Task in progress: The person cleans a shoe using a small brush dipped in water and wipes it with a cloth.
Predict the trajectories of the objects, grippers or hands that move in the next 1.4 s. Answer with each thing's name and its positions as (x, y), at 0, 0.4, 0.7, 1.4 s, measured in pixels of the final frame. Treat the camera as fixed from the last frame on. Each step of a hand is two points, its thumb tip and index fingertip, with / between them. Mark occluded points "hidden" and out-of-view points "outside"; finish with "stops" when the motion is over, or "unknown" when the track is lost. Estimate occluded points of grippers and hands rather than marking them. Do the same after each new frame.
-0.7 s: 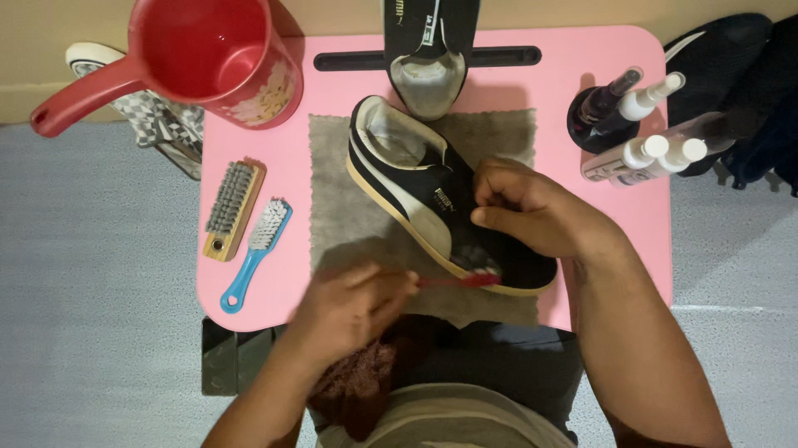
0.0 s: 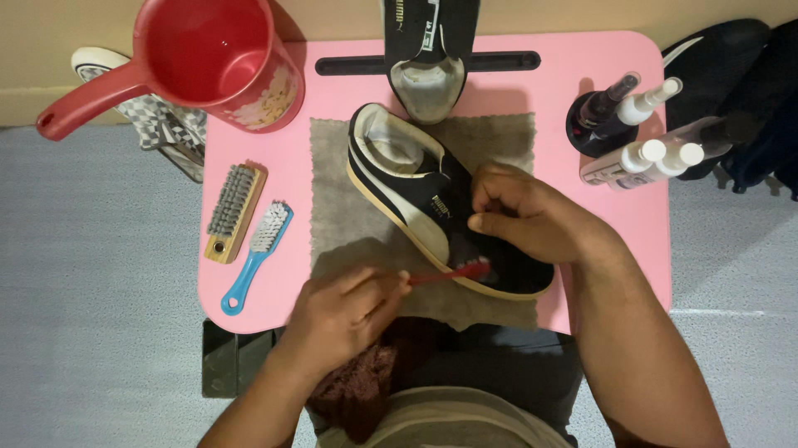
red toothbrush: (439, 276) (406, 238) (394, 220) (410, 225)
left hand: (396, 291)/(396, 286) (366, 261)/(373, 262) (357, 248)/(363, 247) (362, 243)/(364, 245)

